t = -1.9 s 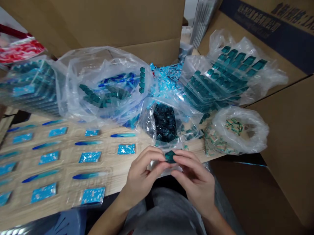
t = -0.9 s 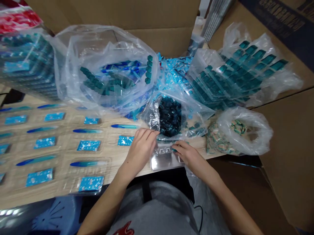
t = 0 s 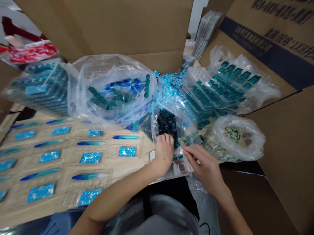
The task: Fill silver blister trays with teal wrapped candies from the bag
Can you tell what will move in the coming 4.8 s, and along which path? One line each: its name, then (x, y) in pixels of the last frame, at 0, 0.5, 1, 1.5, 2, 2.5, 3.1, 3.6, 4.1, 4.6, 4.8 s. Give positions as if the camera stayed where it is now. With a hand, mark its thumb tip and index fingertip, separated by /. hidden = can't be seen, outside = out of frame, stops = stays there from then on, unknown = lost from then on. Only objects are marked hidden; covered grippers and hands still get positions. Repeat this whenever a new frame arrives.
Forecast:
teal wrapped candy: hidden (165, 127) (168, 136) (169, 145) (172, 156) stops
teal wrapped candy: hidden hidden hidden hidden (167, 167) (165, 167) (168, 170) (165, 157) stops
teal wrapped candy: hidden hidden hidden hidden hidden hidden hidden (160, 176) (159, 180) (158, 185) (160, 177)
left hand: (168, 143)/(173, 141) (170, 123)/(171, 125) (168, 138)/(174, 131) (167, 149)/(170, 145) (160, 169)/(166, 167) (152, 170)/(157, 168) (154, 172)/(160, 169) (154, 176)/(161, 167) (155, 186)/(161, 172) (155, 181)/(163, 175) (154, 179)/(161, 168)
right hand: (185, 154)/(178, 149) (188, 136)/(178, 134) (173, 135)/(171, 130) (172, 148)/(167, 138) (169, 173)/(164, 164) (168, 171)/(162, 166) (169, 172)/(163, 156) (165, 180)/(156, 166) (161, 185)/(153, 176) (160, 181)/(161, 181) (162, 173)/(163, 172)

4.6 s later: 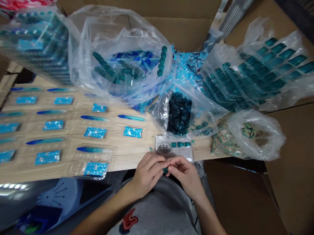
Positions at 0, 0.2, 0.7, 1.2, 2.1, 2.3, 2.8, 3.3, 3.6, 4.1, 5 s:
teal wrapped candy: (165, 170) (168, 163) (166, 146) stops
teal wrapped candy: hidden hidden hidden hidden (174, 156) (167, 158) (162, 172) (162, 173) (165, 175) (161, 158) (160, 145)
left hand: (162, 166)/(172, 162) (161, 164)/(169, 155) (150, 155)/(156, 151) (149, 154)/(154, 152) (167, 156)/(173, 149) (165, 158)/(170, 154) (165, 177)/(156, 173) (164, 179)/(161, 166) (164, 174)/(161, 165) (159, 154)/(157, 154) (160, 148)/(162, 141)
right hand: (168, 167)/(168, 167) (170, 160)/(170, 159) (169, 150)/(162, 149) (175, 132)/(169, 132) (176, 159)/(172, 149) (173, 157)/(167, 152) (168, 171)/(165, 176) (167, 173)/(167, 178) (167, 172)/(173, 176) (166, 161)/(165, 157) (196, 155)/(193, 152)

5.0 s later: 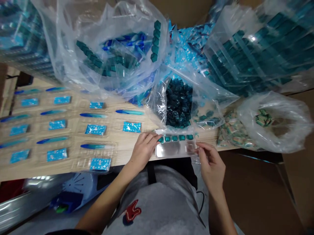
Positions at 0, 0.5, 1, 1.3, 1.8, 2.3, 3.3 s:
clear blister tray with blue pen and packet: (98, 157) (98, 157) (98, 157) (98, 152) (97, 145) (97, 152) (97, 152)
clear blister tray with blue pen and packet: (130, 121) (130, 121) (130, 121) (126, 118) (135, 114) (133, 118) (131, 112)
left hand: (160, 142)/(163, 135) (172, 140)/(191, 130) (130, 162)/(127, 143) (113, 148)/(98, 139) (109, 138)/(96, 132) (132, 107)/(136, 105) unknown
right hand: (200, 149)/(196, 145) (211, 148)/(209, 125) (175, 128)/(181, 98) (135, 134)/(132, 131) (144, 126)/(142, 124) (139, 126)/(136, 114) (51, 113)/(52, 78)

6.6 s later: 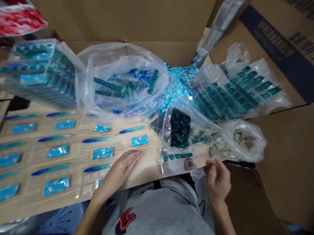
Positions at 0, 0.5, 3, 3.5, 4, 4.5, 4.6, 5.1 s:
plastic bag of tan and green packets: (237, 142) (237, 142) hidden hidden (153, 198) (156, 173) stops
left hand: (140, 159)/(144, 156) (132, 142)/(135, 139) (158, 148)/(162, 148) (155, 167)/(158, 166) (121, 212)/(137, 195) (130, 193)/(139, 180) (149, 195)/(160, 188) (159, 182)/(163, 177)
right hand: (212, 165)/(213, 157) (201, 159)/(197, 160) unknown

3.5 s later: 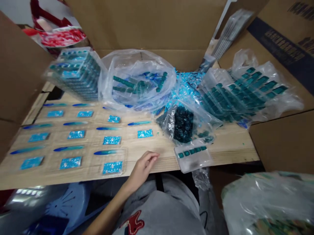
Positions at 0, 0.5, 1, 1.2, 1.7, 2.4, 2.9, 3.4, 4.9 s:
plastic bag of tan and green packets: hidden (151, 187) (158, 164) (157, 163) (157, 164) (156, 161) stops
small stack of tan and green packets: hidden hidden hidden hidden hidden (155, 156) (154, 156) (155, 155) (172, 149)
left hand: (156, 157)/(160, 157) (120, 195)/(137, 184) (131, 173)/(141, 161) (149, 178)/(159, 174) (159, 173)/(164, 170) (156, 160)/(152, 159) (153, 159)/(153, 158) (153, 163)/(156, 158) (163, 168)/(163, 173)

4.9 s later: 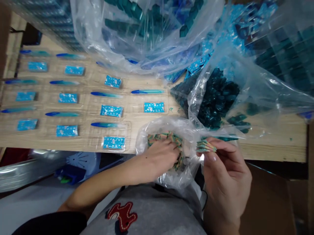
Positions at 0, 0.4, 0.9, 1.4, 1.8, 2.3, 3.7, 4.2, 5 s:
small stack of tan and green packets: (206, 146) (181, 157) (173, 151) (154, 152) (128, 122) (132, 105) (134, 108) stops
small bunch of tan and green packets: hidden hidden hidden hidden (177, 147) (176, 146) (195, 149) (194, 154) (172, 152)
left hand: (176, 158)/(176, 163) (166, 148)/(168, 150) (173, 162)/(173, 149) (155, 159)/(162, 150) (129, 123)/(132, 121) (133, 105)/(135, 110) (182, 156)/(182, 152) (170, 160)/(172, 162) (162, 151)/(165, 151)
right hand: (207, 149)/(210, 144) (183, 160)/(186, 151) (179, 156)/(181, 152) (162, 162)/(161, 157) (180, 155)/(175, 148) (180, 153)/(175, 146) (204, 149)/(204, 139) (206, 155)/(203, 145) (174, 154)/(178, 146)

